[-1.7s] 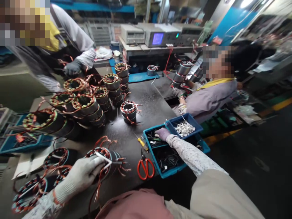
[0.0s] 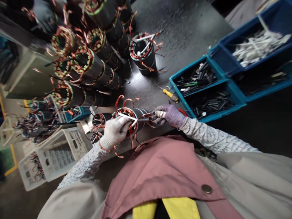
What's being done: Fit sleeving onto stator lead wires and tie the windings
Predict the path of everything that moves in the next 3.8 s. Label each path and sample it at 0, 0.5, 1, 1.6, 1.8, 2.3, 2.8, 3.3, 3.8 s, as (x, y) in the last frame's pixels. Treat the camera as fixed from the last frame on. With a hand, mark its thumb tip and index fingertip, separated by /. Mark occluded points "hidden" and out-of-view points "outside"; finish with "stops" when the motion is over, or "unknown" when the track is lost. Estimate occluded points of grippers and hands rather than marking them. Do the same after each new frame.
copper-wound stator with white sleeving: (127, 120) (126, 121) (125, 120) (126, 122) (126, 121) (126, 121) (124, 121) (127, 120) (121, 123)
left hand: (129, 121)/(132, 120) (129, 122)/(132, 120) (126, 122)/(129, 122) (128, 123)/(131, 120) (128, 122)/(130, 120) (128, 122)/(130, 120) (126, 123)/(128, 123) (120, 126)/(123, 123) (119, 113)/(124, 106)
right hand: (150, 113)/(153, 114) (151, 116)/(150, 114) (185, 81)/(180, 81) (182, 79)/(182, 82) (156, 112)/(162, 117) (152, 119)/(150, 118) (150, 120)/(151, 123) (153, 114)/(153, 115) (130, 134)/(128, 121)

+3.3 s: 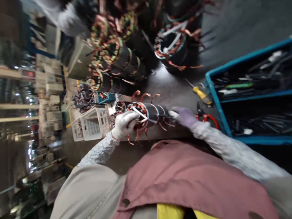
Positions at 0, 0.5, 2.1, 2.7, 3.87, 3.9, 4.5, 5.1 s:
copper-wound stator with white sleeving: (138, 114) (133, 116) (137, 117) (123, 129) (132, 101) (132, 102) stops
copper-wound stator with white sleeving: (152, 114) hidden hidden hidden (146, 114) stops
left hand: (130, 119)/(134, 116) (133, 106)/(139, 100) (130, 127)/(133, 119) (130, 134)/(134, 136) (139, 108)/(141, 107) (138, 109)/(140, 107) (150, 115)/(147, 120) (137, 103)/(136, 109)
right hand: (170, 113)/(170, 114) (137, 128)/(139, 116) (144, 125)/(142, 114) (143, 127)/(143, 113) (144, 108)/(147, 109) (143, 108)/(145, 110) (153, 122)/(151, 112) (145, 123)/(149, 122)

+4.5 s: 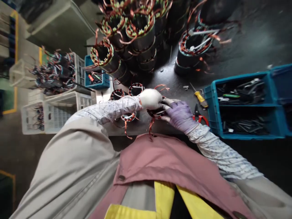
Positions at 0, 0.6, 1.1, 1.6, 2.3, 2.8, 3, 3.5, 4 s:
copper-wound stator with white sleeving: (157, 109) (156, 108) (160, 108) (156, 107) (156, 99) (151, 84) (149, 86) stops
left hand: (164, 108)/(160, 113) (149, 94)/(147, 100) (157, 113)/(158, 105) (172, 127)/(169, 129) (161, 101)/(161, 101) (153, 96)/(153, 94) (150, 97)/(151, 97) (149, 110)/(149, 108) (163, 114)/(159, 114)
right hand: (163, 117)/(161, 106) (156, 116)/(158, 116) (164, 108)/(163, 106) (165, 115)/(162, 107) (180, 97)/(177, 96) (165, 109)/(165, 104) (160, 106)/(164, 105) (161, 110)/(160, 110) (165, 120)/(165, 113)

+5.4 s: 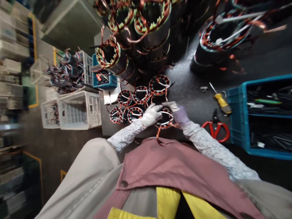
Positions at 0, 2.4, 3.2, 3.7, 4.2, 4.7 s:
copper-wound stator with white sleeving: (160, 87) (159, 88) (163, 95) stops
copper-wound stator with white sleeving: (164, 118) (153, 120) stops
green and black marker pen: (269, 102) (269, 102) (219, 119) (178, 133) (172, 105) (169, 88)
left hand: (161, 117)/(162, 116) (166, 90)/(160, 85) (151, 101)/(150, 94) (175, 148)/(174, 127) (124, 128)/(133, 126) (123, 127)/(130, 126)
right hand: (161, 103)/(158, 106) outside (279, 103)/(282, 99) (160, 134)/(170, 134) unknown

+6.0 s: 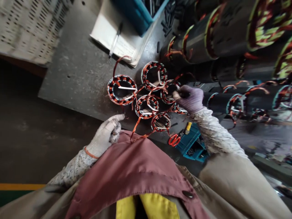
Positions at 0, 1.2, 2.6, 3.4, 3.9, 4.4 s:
green and black marker pen: (183, 94) (170, 71) (154, 80) (167, 136) (201, 131) (201, 131)
left hand: (118, 119)/(123, 118) (101, 121)/(109, 119) (92, 129)/(103, 125) (185, 165)/(184, 144) (191, 151)/(192, 139) (118, 102)/(125, 89)
right hand: (174, 93)/(179, 95) (150, 76)/(155, 76) (122, 92)/(127, 91) (184, 161)/(180, 159) unknown

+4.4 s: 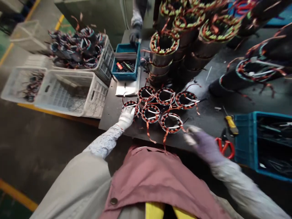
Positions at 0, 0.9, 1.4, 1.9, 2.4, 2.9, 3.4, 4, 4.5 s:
copper-wound stator with white sleeving: (130, 109) (118, 112) (110, 113) (68, 108) (54, 105) (60, 108) (54, 100) (97, 97) hidden
copper-wound stator with white sleeving: (151, 114) (154, 119) (149, 126) (98, 115) (80, 101) (94, 94) (103, 91) (103, 91) hidden
right hand: (189, 133)/(188, 125) (146, 126)/(147, 122) (135, 128)/(140, 129) (90, 110)/(88, 108) (58, 91)/(65, 91) unknown

